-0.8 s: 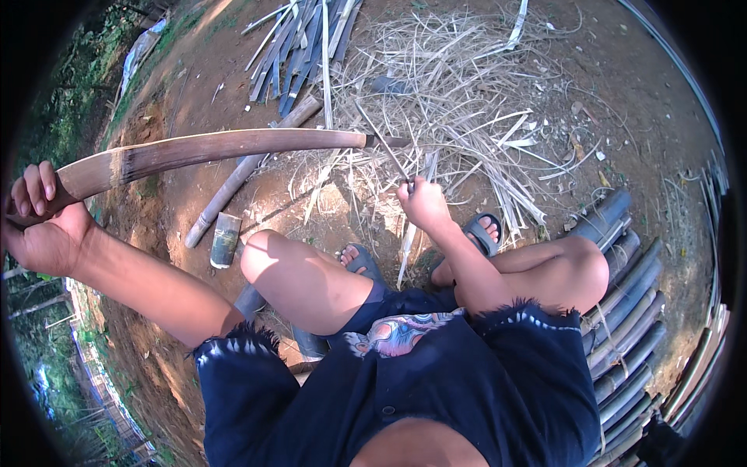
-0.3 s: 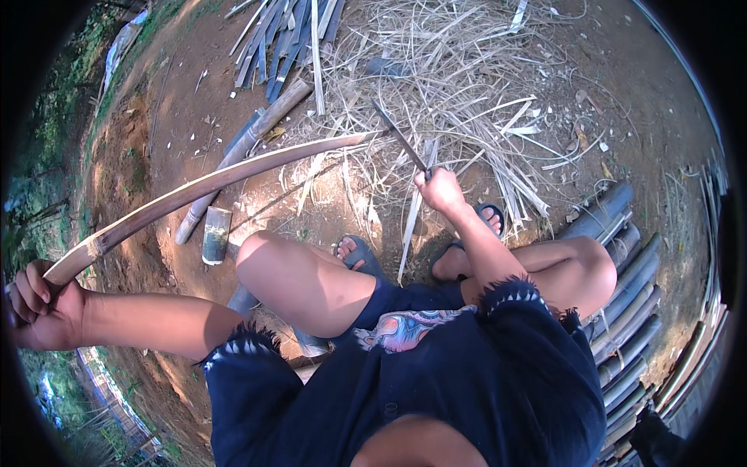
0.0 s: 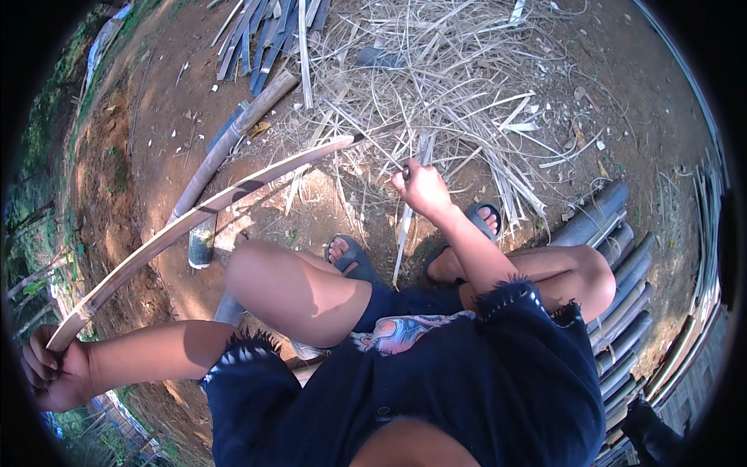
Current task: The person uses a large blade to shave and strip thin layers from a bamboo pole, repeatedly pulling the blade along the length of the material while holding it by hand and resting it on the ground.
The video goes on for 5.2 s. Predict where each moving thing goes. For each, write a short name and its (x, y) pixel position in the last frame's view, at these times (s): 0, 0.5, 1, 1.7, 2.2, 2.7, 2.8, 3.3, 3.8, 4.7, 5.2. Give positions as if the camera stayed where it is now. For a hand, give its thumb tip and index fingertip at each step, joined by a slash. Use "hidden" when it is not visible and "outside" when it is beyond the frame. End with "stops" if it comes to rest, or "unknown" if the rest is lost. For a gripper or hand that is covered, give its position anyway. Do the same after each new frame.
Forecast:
long flat bamboo strip: (191, 202) (198, 209) (157, 259) (223, 297) (246, 305) (230, 294) (225, 289) (229, 253) (223, 212) (200, 221) (209, 232)
large cleaver with holes in blade: (383, 152) (413, 134) (360, 157) (232, 326) (253, 351) (352, 169) (418, 158) (417, 139) (394, 140) (369, 141) (365, 148)
right hand: (398, 175)/(409, 172) (421, 159)/(433, 164) (379, 201)/(391, 204) (327, 355)/(339, 327) (357, 346)/(362, 320) (384, 220)/(399, 209) (410, 190)/(423, 191) (425, 164)/(438, 171) (405, 155)/(404, 170) (375, 159)/(379, 176) (371, 163)/(376, 178)

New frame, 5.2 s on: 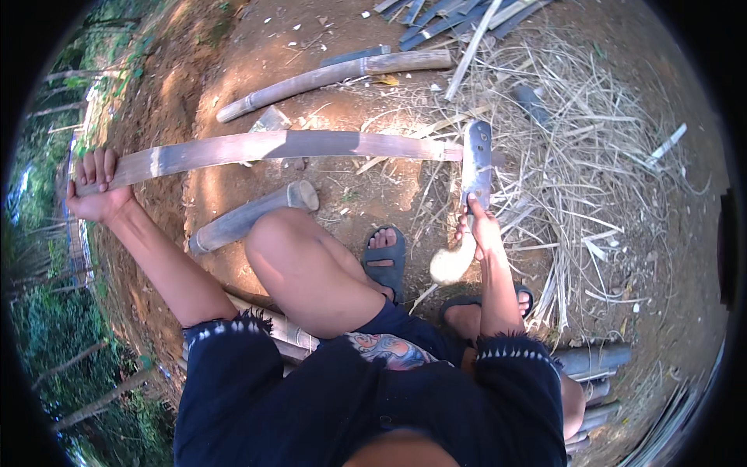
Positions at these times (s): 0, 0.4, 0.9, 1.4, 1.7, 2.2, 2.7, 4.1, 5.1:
long flat bamboo strip: (286, 144) (297, 142) (305, 139) (303, 126) (289, 117) (318, 119) (299, 127) (305, 129) (302, 133)
large cleaver with holes in blade: (476, 177) (477, 175) (464, 181) (471, 187) (404, 171) (395, 132) (457, 185) (473, 183) (407, 163)
left hand: (68, 185)/(82, 186) (72, 177)/(86, 179) (64, 171)/(76, 174) (57, 164)/(67, 168) (54, 157)/(64, 160) (46, 154)/(56, 161) (39, 179)/(55, 179) (46, 182)/(61, 181) (38, 200)/(54, 196)
right hand: (472, 194)/(466, 209) (467, 188)/(462, 202) (453, 205)/(450, 219) (460, 205)/(454, 221) (396, 205)/(392, 222) (374, 211)/(380, 233) (446, 215)/(439, 227) (459, 206)/(452, 221) (404, 215)/(406, 233)

